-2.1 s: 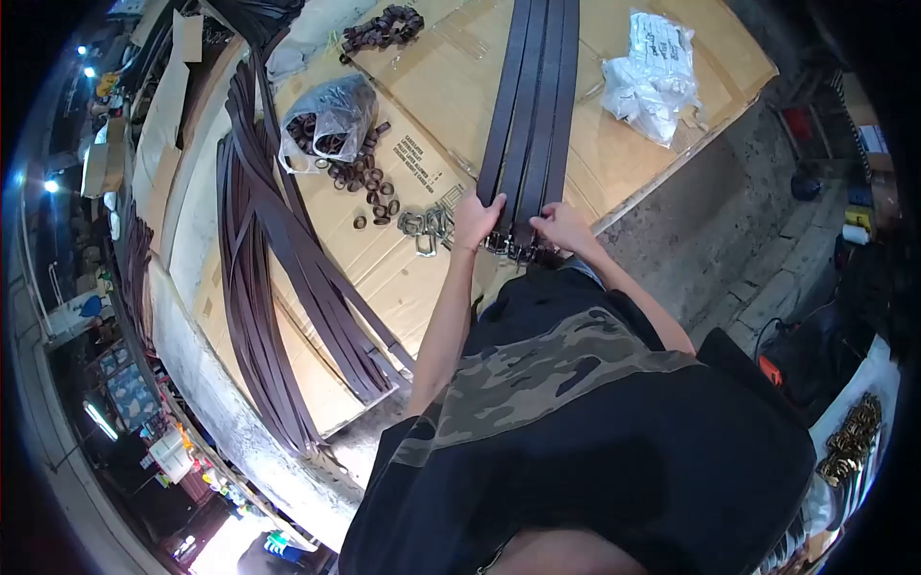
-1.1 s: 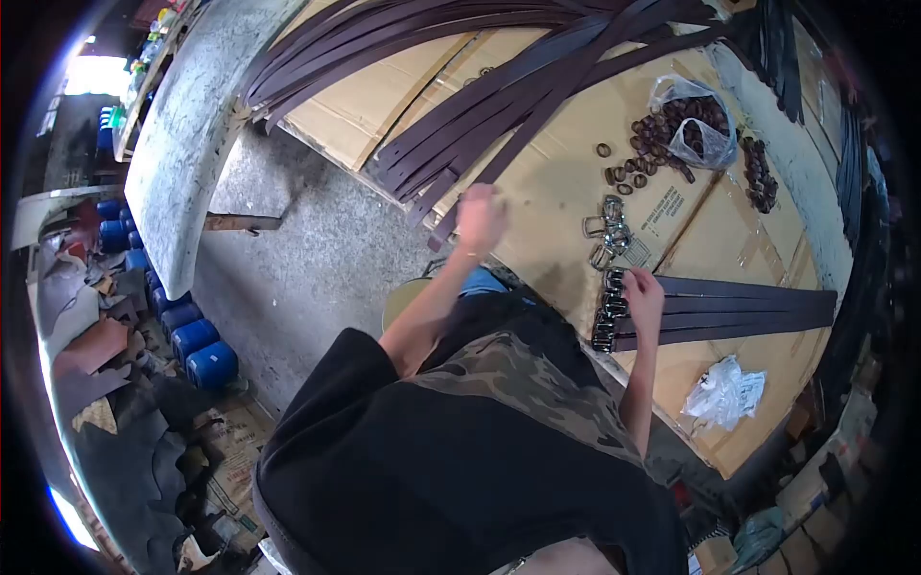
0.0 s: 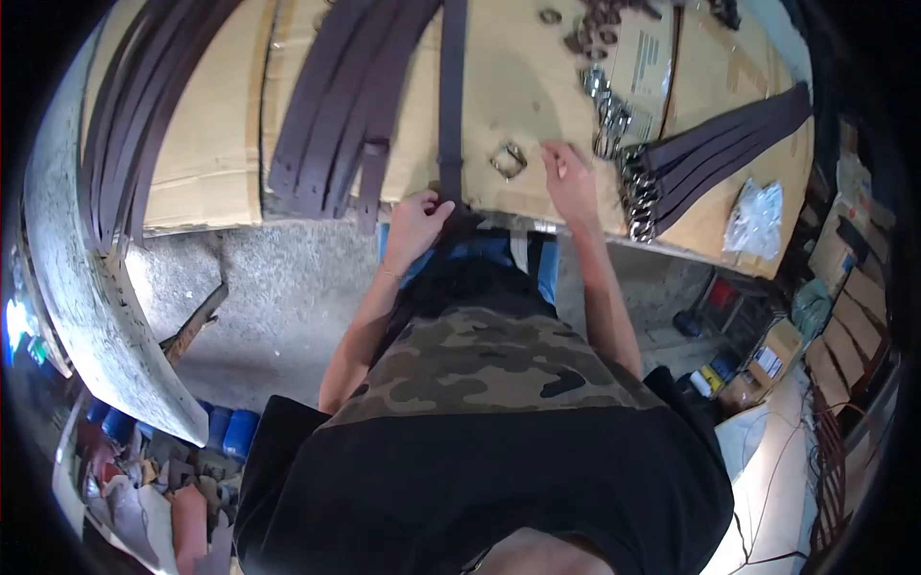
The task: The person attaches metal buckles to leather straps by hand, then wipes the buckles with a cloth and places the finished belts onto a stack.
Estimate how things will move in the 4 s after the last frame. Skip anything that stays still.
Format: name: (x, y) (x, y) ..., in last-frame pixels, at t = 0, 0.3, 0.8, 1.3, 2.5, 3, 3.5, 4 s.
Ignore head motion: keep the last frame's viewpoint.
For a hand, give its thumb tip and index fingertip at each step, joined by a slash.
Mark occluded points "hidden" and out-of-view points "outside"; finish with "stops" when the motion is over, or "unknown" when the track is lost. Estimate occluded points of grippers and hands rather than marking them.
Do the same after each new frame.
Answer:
dark brown leather strap: (452, 79) (440, 116) (452, 107) (450, 102) (452, 100) (455, 95) (456, 90) (454, 84)
silver metal buckle: (508, 161) (506, 153) (515, 161) (522, 162) (515, 192) (496, 240) (477, 239) (453, 236)
left hand: (447, 202)/(437, 201) (452, 222)/(449, 226) (453, 236)/(456, 231) (445, 239)/(444, 242) (456, 242)/(459, 244) (470, 240)/(473, 241) (464, 244)/(464, 242) (459, 250)/(449, 249)
right hand: (550, 156)/(547, 148) (517, 161)/(517, 149) (522, 177)/(532, 173) (526, 190)/(534, 184) (511, 212)/(511, 205) (488, 249)/(480, 253) (478, 230)/(470, 228) (464, 231)/(462, 231)

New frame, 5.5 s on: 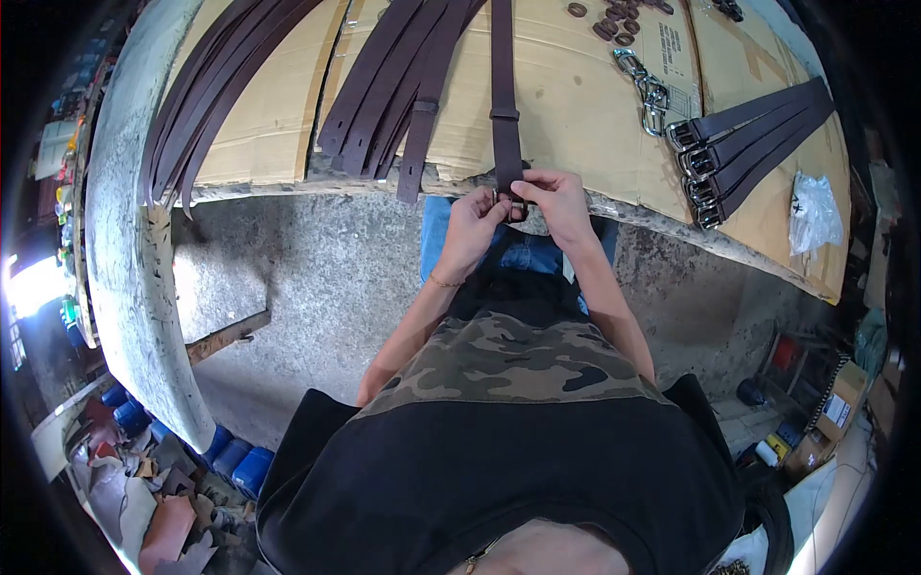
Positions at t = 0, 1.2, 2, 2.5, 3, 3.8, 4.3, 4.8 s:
dark brown leather strap: (502, 83) (500, 70) (502, 73) (506, 69) (511, 74) (512, 59) (509, 66) (509, 71)
left hand: (508, 202)/(510, 197) (512, 192)/(522, 191) (492, 175)/(519, 177) (514, 178)/(528, 196) (528, 195)/(537, 192) (511, 185)/(524, 188) (520, 200)/(523, 193) (520, 199)/(523, 188)
right hand: (516, 185)/(512, 180) (510, 155)/(502, 164) (521, 159)/(520, 140) (521, 170)/(513, 173) (523, 167)/(515, 178) (521, 172)/(501, 176) (521, 167)/(504, 168) (519, 179)/(514, 177)

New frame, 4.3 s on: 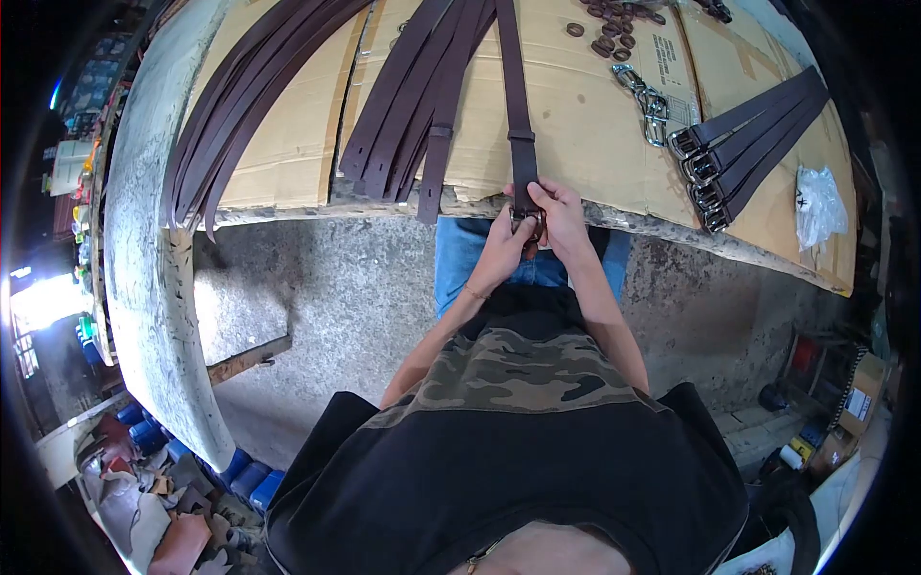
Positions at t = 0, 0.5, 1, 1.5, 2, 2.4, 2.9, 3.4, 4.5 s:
left hand: (533, 216)/(536, 210) (534, 215)/(536, 205) (524, 200)/(540, 211) (527, 200)/(541, 218) (543, 215)/(547, 219) (540, 199)/(551, 206) (520, 200)/(547, 203) (535, 193)/(550, 204) (535, 216)/(543, 223)
right hand: (533, 185)/(517, 186) (531, 196)/(528, 195) (534, 195)/(530, 192) (534, 183)/(536, 177) (538, 184)/(531, 178) (538, 181)/(535, 174) (532, 181)/(535, 179) stops

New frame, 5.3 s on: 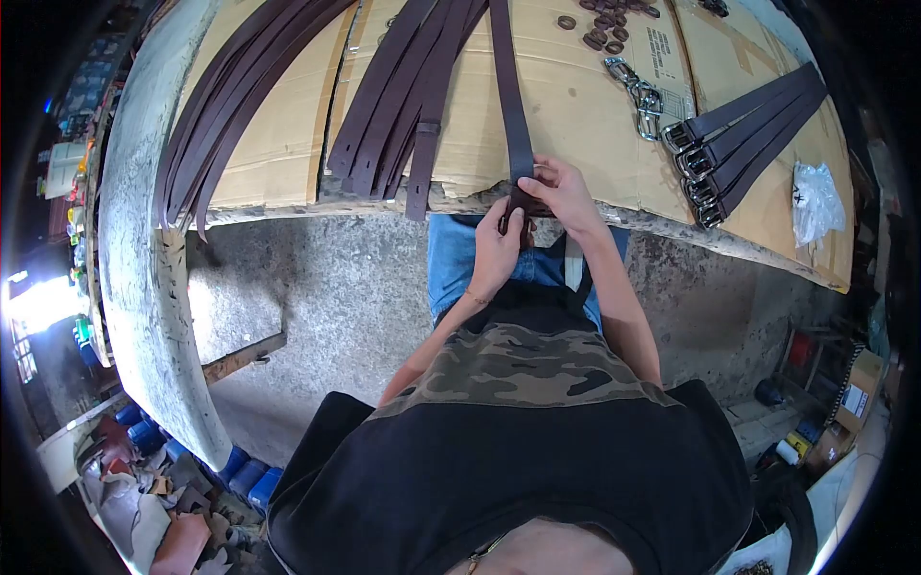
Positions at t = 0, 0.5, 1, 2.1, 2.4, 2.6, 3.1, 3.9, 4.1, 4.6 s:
silver metal buckle: (518, 226) (520, 221) (525, 218) (521, 225) (520, 228) (519, 228) (513, 225) (529, 232) stops
left hand: (520, 209)/(526, 204) (519, 207)/(526, 212) (526, 204)/(534, 210) (521, 216)/(524, 207) (521, 219)/(528, 216) (517, 218)/(523, 221) (510, 210)/(519, 219) (499, 182)/(505, 201) (527, 203)/(522, 212) (527, 200)/(521, 208)
right hand: (523, 178)/(520, 167) (521, 186)/(516, 184) (526, 180)/(516, 183) (523, 187)/(522, 174) (519, 187)/(523, 179) (519, 187)/(525, 180) (516, 194)/(514, 192) (537, 208)/(528, 211) (531, 228)/(527, 217) (537, 241)/(534, 228)

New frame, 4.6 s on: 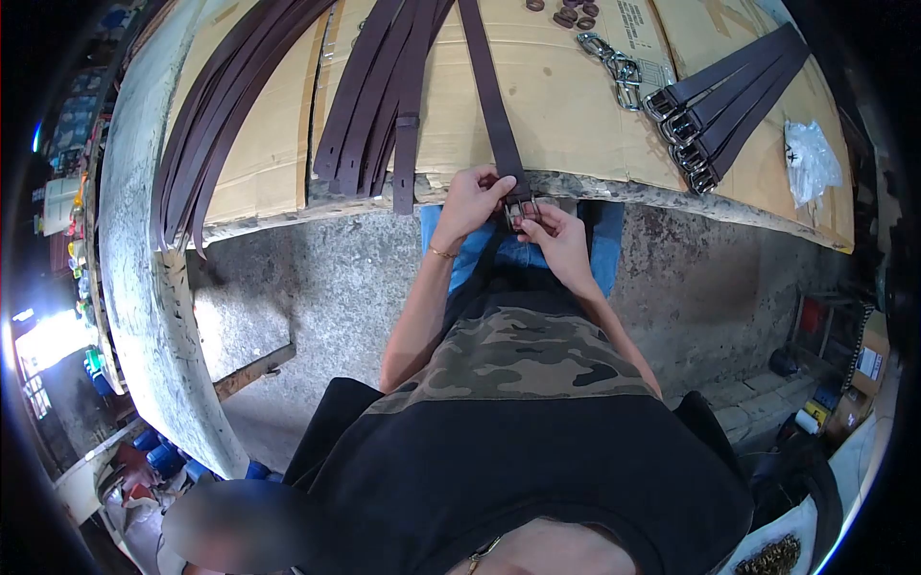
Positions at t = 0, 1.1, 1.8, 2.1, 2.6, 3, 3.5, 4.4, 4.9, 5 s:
left hand: (511, 181)/(506, 190) (518, 188)/(518, 206) (522, 175)/(518, 188) (520, 174)/(520, 185) (514, 171)/(511, 183) (516, 175)/(513, 187) (530, 196)/(526, 189) (518, 188)/(516, 181) (518, 197)/(509, 189) (519, 194)/(507, 187)
right hand: (525, 221)/(521, 208) (528, 204)/(526, 203) (530, 182)/(524, 182) (532, 196)/(526, 201) (527, 207)/(525, 208) (531, 198)/(526, 198) (536, 208)/(538, 192) (529, 214)/(535, 193) stops

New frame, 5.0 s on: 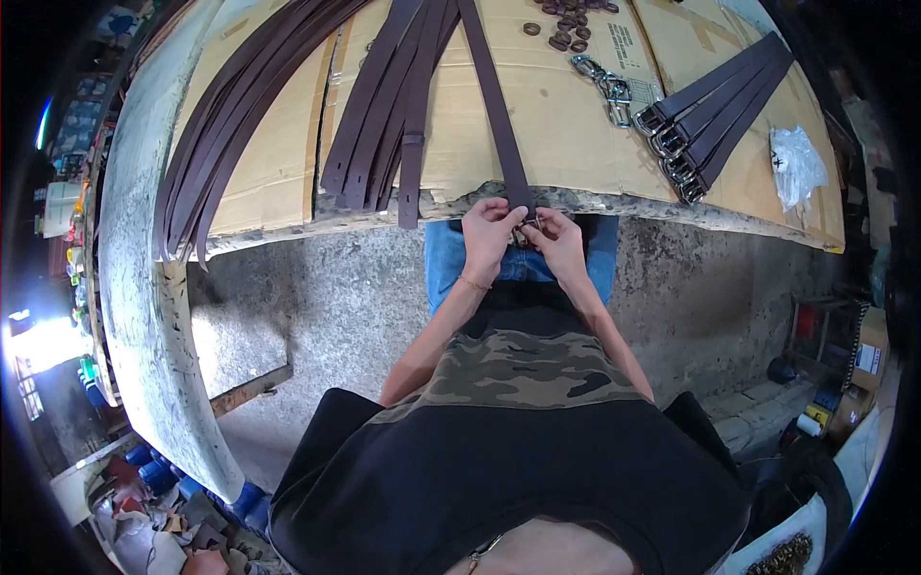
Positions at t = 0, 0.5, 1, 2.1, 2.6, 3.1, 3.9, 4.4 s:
dark brown leather strap: (492, 98) (493, 101) (483, 61) hidden hidden (804, 82) (793, 75) (788, 74)
silver metal buckle: (527, 233) (523, 233) (512, 230) hidden hidden (699, 131) (691, 155) (674, 167)

